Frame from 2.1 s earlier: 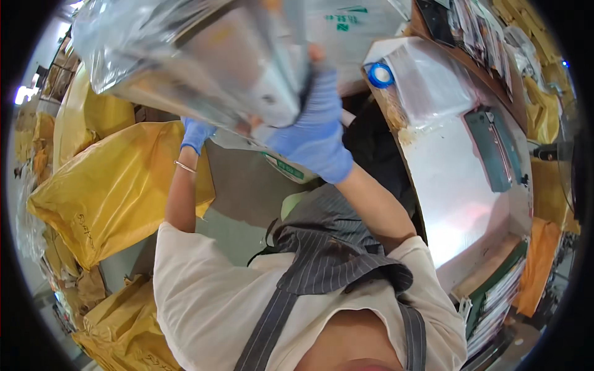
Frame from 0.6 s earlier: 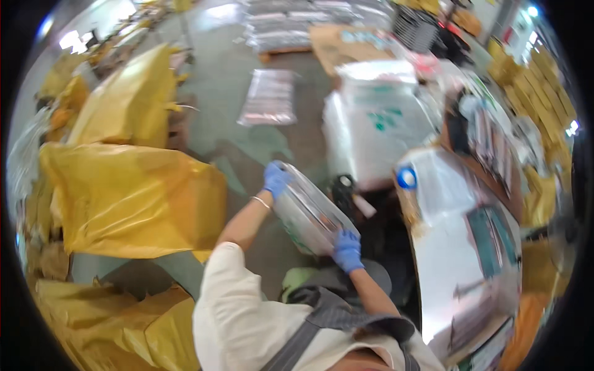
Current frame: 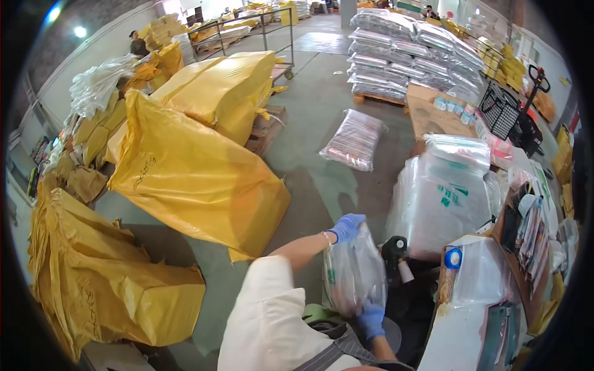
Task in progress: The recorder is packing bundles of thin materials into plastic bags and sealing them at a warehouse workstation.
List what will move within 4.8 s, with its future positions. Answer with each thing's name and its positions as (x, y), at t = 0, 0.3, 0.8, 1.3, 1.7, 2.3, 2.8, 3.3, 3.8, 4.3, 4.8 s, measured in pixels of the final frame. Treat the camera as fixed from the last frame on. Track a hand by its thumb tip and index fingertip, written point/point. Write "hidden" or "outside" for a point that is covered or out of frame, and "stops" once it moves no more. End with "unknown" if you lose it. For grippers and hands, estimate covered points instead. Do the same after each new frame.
large clear plastic sack with green print: (355, 269) (367, 262) (379, 267) (439, 316) stops
left hand: (363, 215)/(361, 215) (374, 209)/(373, 207) (381, 209)/(383, 207) (457, 364)/(469, 358) outside outside/(478, 368) outside/(474, 365) outside outside outside (484, 279)/(484, 275)
right hand: (361, 307)/(365, 311) (361, 313)/(367, 318) (373, 308)/(375, 314) outside unknown

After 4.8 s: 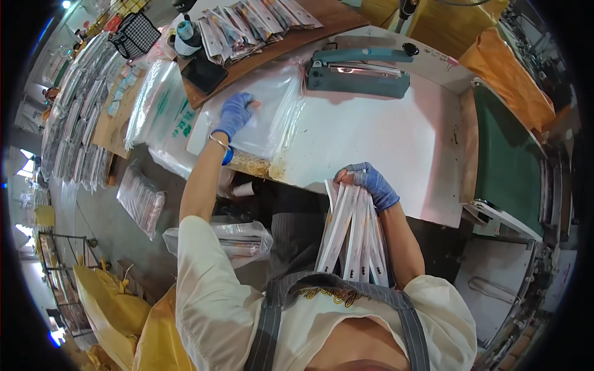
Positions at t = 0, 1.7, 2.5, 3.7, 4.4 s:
bundle of long thin packets: (353, 234) (365, 235) (375, 236) (378, 229) (466, 154)
clear plastic bag: (260, 111) (338, 160) (371, 160) (385, 216) (459, 167)
left hand: (264, 106)/(260, 105) (366, 200)/(369, 180) (366, 180)/(359, 189) (326, 254)/(327, 251) (402, 90)/(402, 82)
right hand: (350, 178)/(344, 179) (404, 201)/(393, 160) (395, 194)/(382, 190) (375, 263)/(378, 263) (491, 148)/(499, 149)

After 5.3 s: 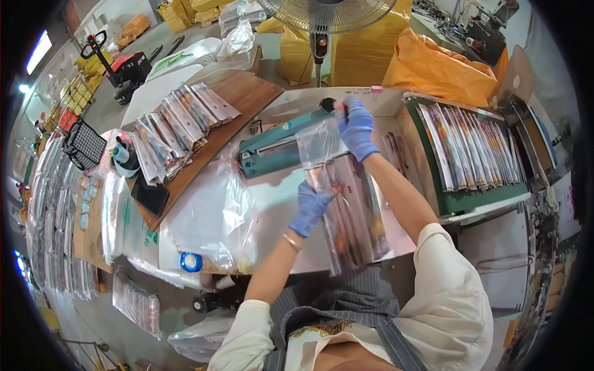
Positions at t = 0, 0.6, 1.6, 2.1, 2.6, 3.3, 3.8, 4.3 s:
bundle of long thin packets: (348, 211) (303, 195) (294, 256) (294, 256) (336, 245) (301, 239) stops
clear plastic bag: (343, 199) (301, 191) (291, 251) (291, 251) (334, 241) (299, 234) stops
bundle of long thin packets: (469, 147) (469, 147) (469, 147) (469, 147) (415, 148) (354, 173) (349, 188) (349, 160)
clear plastic bag: hidden hidden (221, 211) (228, 209) (232, 206) stops
left hand: (346, 191)/(338, 177) (290, 194)/(293, 191) (247, 224)/(244, 224) (228, 230)/(210, 210) (326, 220)/(323, 203) (366, 155)/(342, 149) (361, 159)/(342, 153) (382, 185)/(369, 143)
right hand: (333, 110)/(338, 108) (324, 114)/(322, 112) (257, 233)/(259, 223) (253, 228)/(253, 213) (442, 127)/(455, 117) (399, 139)/(407, 138) (366, 154)/(370, 152) (392, 183)/(391, 142)

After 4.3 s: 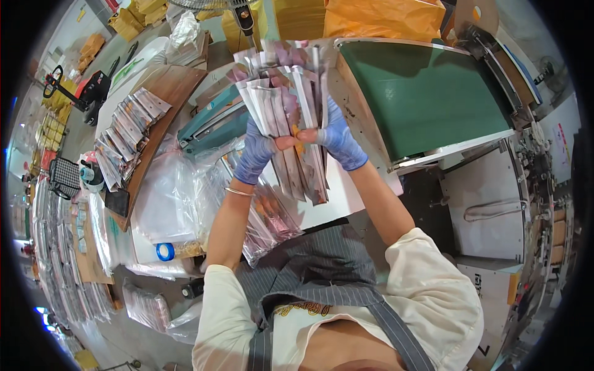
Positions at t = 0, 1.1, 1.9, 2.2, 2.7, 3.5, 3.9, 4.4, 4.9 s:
bundle of long thin packets: (290, 121) (303, 209) (256, 286) (298, 260) (216, 202) (242, 204) (239, 214) (249, 211) (282, 265)
clear plastic bag: (181, 190) (181, 190) (204, 202) (284, 200) (229, 169) (245, 164) (247, 168) (253, 157) (288, 246)
single long thin packet: hidden hidden (306, 141) (306, 141) (306, 141) (317, 238) (320, 254) hidden hidden
single long thin packet: hidden hidden hidden hidden (291, 231) (283, 205) (283, 205) hidden hidden
left hand: (295, 140)/(280, 99) (312, 196)/(301, 151) (224, 249)/(218, 232) (287, 257)/(299, 245) (216, 191)/(238, 173) (235, 192)/(252, 170) (236, 198)/(254, 176) (241, 204)/(260, 182) (251, 272)/(255, 254)
right hand: (302, 135)/(304, 92) (297, 174)/(297, 134) (224, 224)/(222, 222) (315, 239)/(308, 229) (266, 169)/(268, 168) (306, 206)/(310, 198) (341, 262)/(347, 263) (269, 176)/(280, 171) (340, 243)/(338, 243)

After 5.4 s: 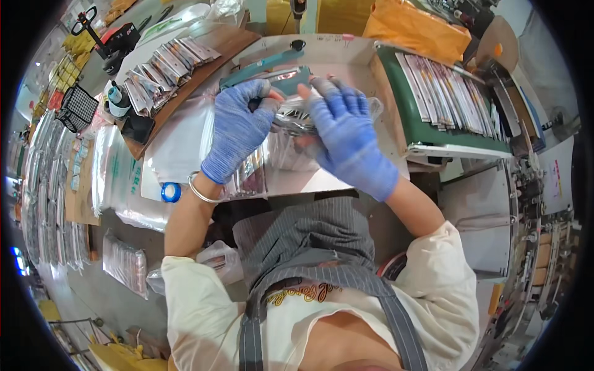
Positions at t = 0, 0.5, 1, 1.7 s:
bundle of long thin packets: (295, 130) (314, 134) (282, 134) (297, 128)
clear plastic bag: (297, 144) (312, 124) (281, 130) (294, 123)
teal heat sealer: (269, 74) (251, 79) (259, 80) (250, 70)
left hand: (274, 109)/(277, 106) (306, 109)/(298, 103) (267, 113)/(261, 106) (268, 102)/(269, 102)
right hand: (323, 119)/(321, 96) (290, 40)/(291, 41) (294, 56)/(292, 57) (284, 34)/(285, 35)

